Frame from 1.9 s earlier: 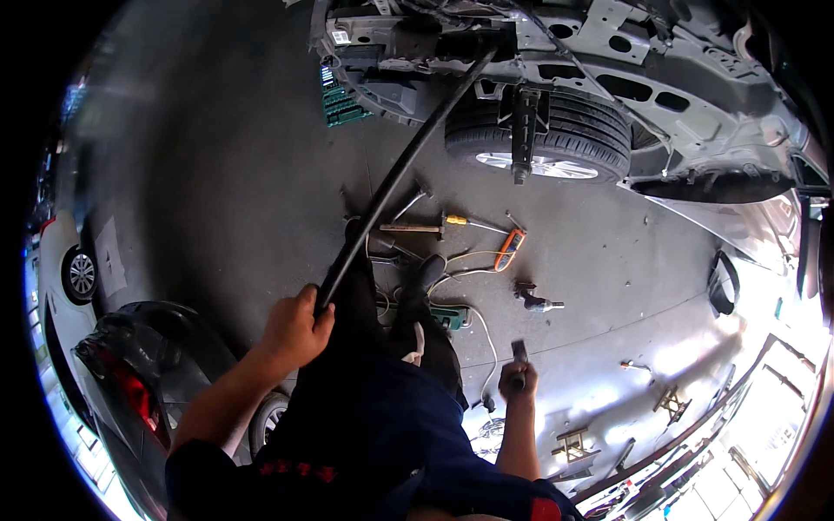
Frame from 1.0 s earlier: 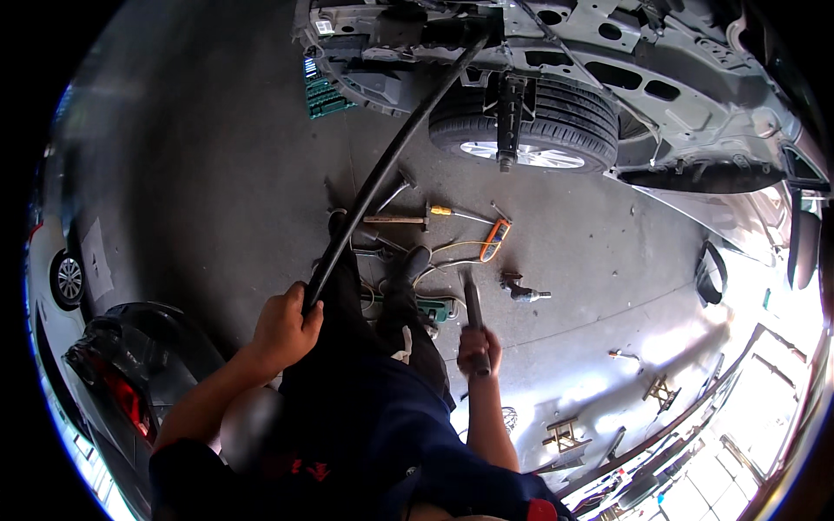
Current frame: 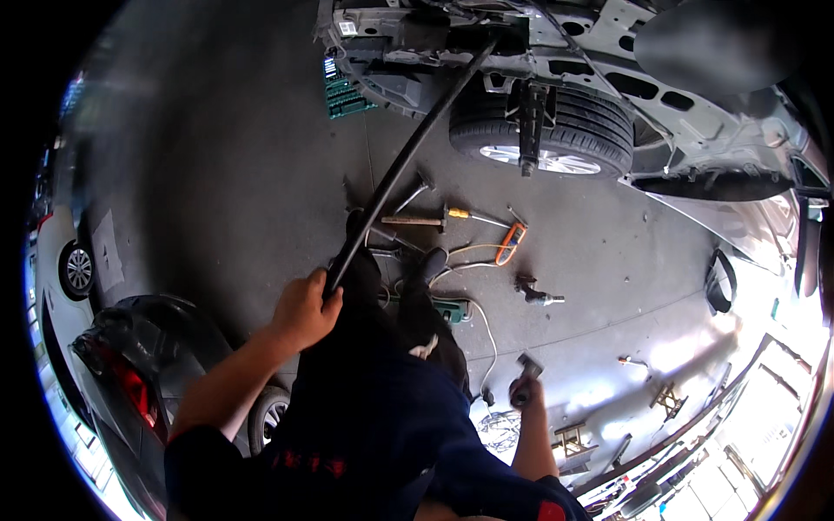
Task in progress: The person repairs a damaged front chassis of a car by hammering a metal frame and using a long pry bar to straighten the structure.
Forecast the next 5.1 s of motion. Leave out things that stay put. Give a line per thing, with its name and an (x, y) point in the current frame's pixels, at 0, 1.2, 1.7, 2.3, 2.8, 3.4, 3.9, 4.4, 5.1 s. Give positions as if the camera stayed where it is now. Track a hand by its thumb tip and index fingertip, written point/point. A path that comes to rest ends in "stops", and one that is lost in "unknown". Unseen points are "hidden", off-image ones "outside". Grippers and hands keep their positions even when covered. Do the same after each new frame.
long black pry bar: (401, 159) (373, 87) (364, 48) (362, 14) (379, 20) (396, 82) (407, 60) (409, 58) (401, 63)
short sledgehammer with metal handle: (526, 375) (337, 235) (332, 196) (315, 201) (320, 190) stops
left hand: (334, 294)/(321, 293) (257, 166)/(251, 166) (258, 131)/(255, 133) (262, 117)/(257, 120) (264, 121)/(260, 123) (252, 135)/(248, 134) (274, 106)/(263, 106) (285, 106)/(274, 104) (282, 109)/(273, 107)
right hand: (521, 368)/(523, 377) (325, 238)/(321, 244) (313, 197)/(311, 200) (285, 206)/(290, 209) (309, 168)/(310, 168) (350, 71)/(342, 71) (359, 47)/(358, 54) (369, 49)/(370, 57) (364, 49)/(364, 59)

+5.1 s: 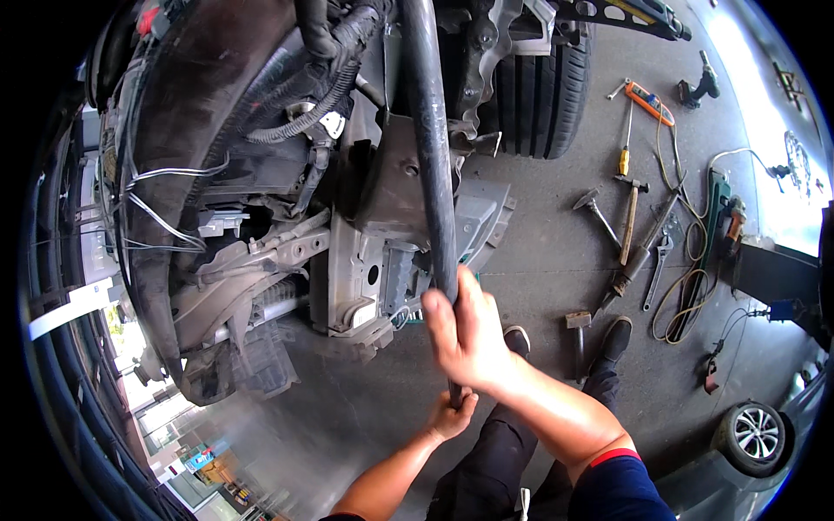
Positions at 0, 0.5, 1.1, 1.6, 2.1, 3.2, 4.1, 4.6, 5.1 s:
long black pry bar: (439, 208) (444, 207) (432, 197) (434, 192) (442, 189) (759, 326) hidden hidden hidden
left hand: (478, 395)/(469, 406) (470, 424)/(462, 435) (460, 385)/(455, 388) (464, 382)/(468, 387) (457, 369)/(461, 373) (765, 322)/(774, 320) unknown
right hand: (426, 287)/(446, 284) (433, 294)/(438, 307) (445, 222)/(434, 273) (452, 219)/(435, 270) (440, 219)/(433, 262) (782, 412)/(779, 393) unknown

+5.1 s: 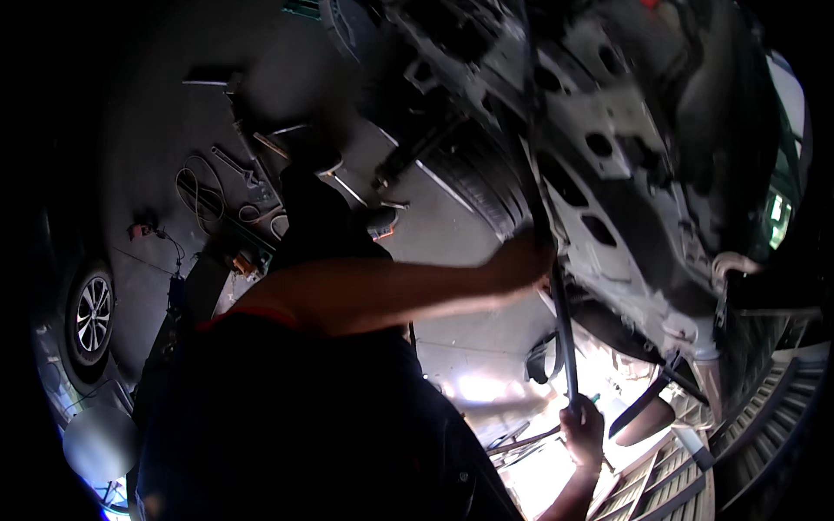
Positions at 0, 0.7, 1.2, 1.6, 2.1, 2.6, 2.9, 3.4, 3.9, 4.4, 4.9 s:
long black pry bar: (547, 247) (527, 237) (530, 257) (518, 260) (497, 242) (502, 242) (501, 241) (494, 238) (487, 226) (490, 238) (513, 247)
left hand: (552, 245)/(549, 256) (523, 268)/(517, 253) (505, 307)/(503, 298) (500, 297)/(495, 293) (505, 262)/(502, 267) (505, 268)/(501, 268) (505, 264)/(499, 266) (489, 318)/(495, 301) (483, 345)/(482, 340) (479, 355)/(477, 347) (482, 358)/(480, 355)
right hand: (560, 412)/(564, 407) (492, 395)/(495, 408) (473, 390)/(477, 404) (463, 395)/(466, 410) (456, 397)/(458, 405) (466, 383)/(467, 392) (468, 386)/(468, 395) (466, 380)/(467, 390) (464, 370)/(466, 379) (458, 379)/(461, 395) (464, 382)/(462, 394)

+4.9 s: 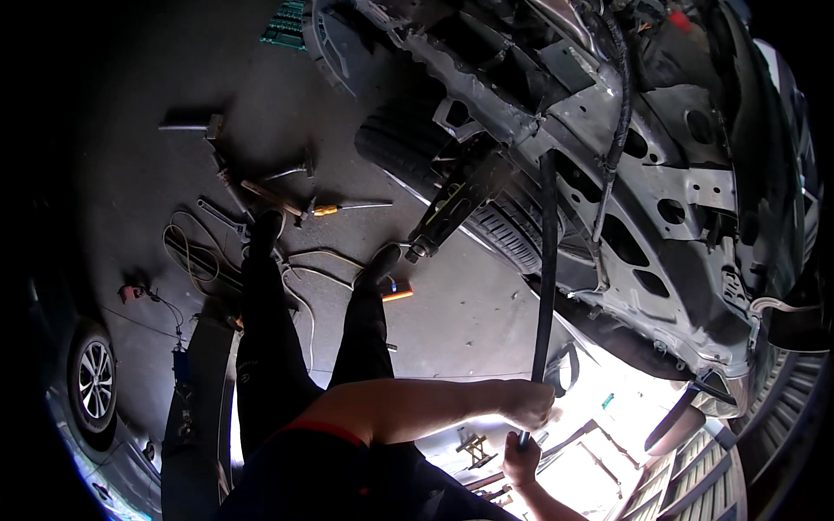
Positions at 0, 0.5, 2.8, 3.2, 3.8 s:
long black pry bar: (547, 293) (551, 288) hidden (537, 359) (533, 374)
pointed body hammer with steel shaft: (287, 171) (287, 171) (286, 154) (293, 181) (441, 471)
right hand: (510, 435)/(509, 445) (509, 433)/(511, 447) (271, 163)/(271, 168) (293, 179)/(287, 175) (414, 460)/(402, 451)

